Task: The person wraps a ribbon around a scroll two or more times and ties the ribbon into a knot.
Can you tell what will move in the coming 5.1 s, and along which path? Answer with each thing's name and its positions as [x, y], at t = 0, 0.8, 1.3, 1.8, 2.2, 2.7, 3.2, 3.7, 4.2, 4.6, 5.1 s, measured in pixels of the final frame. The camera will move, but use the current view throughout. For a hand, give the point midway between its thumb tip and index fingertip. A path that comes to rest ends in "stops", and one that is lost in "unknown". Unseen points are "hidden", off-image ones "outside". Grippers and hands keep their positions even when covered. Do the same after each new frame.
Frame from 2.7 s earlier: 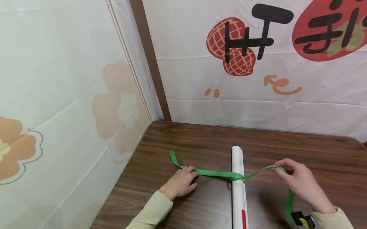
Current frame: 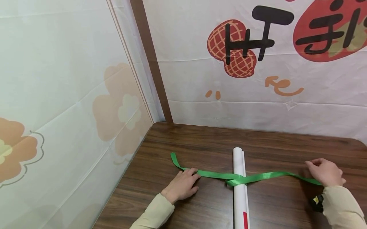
green satin ribbon: [239, 179] [240, 178] [240, 173] [242, 174] stops
left hand: [193, 182] [224, 181] [226, 171] [229, 173] [229, 173] [229, 174] [231, 175] [234, 174] stops
right hand: [301, 161] [269, 165] [258, 168] [246, 172] [244, 173] [241, 172] [237, 171] [234, 177] [237, 178] [236, 177] [237, 175]

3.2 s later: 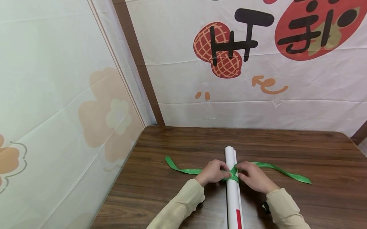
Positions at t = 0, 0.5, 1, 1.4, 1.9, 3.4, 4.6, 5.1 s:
left hand: [222, 175] [225, 173] [227, 172] [227, 172] [227, 173] [224, 170] [209, 168] [200, 167]
right hand: [229, 170] [226, 176] [228, 177] [227, 176] [228, 174] [232, 175] [245, 167] [256, 169]

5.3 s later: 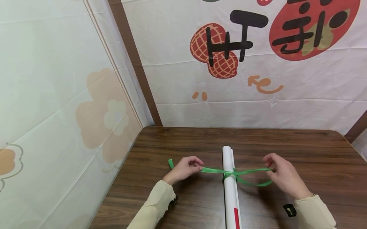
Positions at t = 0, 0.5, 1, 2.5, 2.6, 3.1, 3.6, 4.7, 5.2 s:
left hand: [195, 166] [186, 165] [181, 166] [175, 171] [175, 171] [173, 171] [172, 172] [158, 165] [193, 167]
right hand: [257, 166] [267, 167] [275, 169] [292, 185] [291, 185] [291, 187] [289, 188] [298, 183] [258, 179]

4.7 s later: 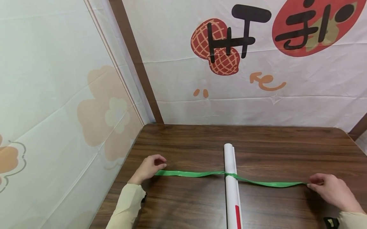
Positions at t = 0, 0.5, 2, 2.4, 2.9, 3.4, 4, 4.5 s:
left hand: [159, 163] [194, 165] [214, 170] [216, 170] [220, 170] [222, 167] stops
right hand: [300, 182] [259, 177] [239, 184] [239, 184] [239, 184] [239, 177] [235, 167] [227, 165]

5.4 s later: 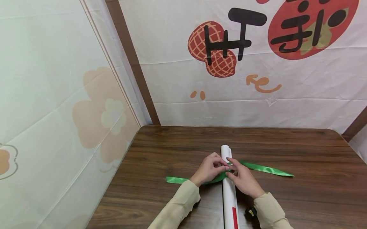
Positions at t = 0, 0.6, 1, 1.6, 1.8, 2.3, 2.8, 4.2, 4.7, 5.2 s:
left hand: [221, 166] [214, 169] [209, 171] [204, 178] [203, 182] [202, 191] [205, 203] outside unknown

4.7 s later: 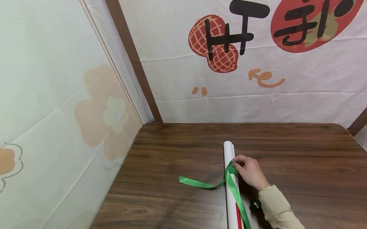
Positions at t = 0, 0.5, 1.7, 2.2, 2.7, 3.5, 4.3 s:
right hand: [224, 163] [224, 163] [222, 164] [221, 165] [225, 166] [229, 173] [224, 169]

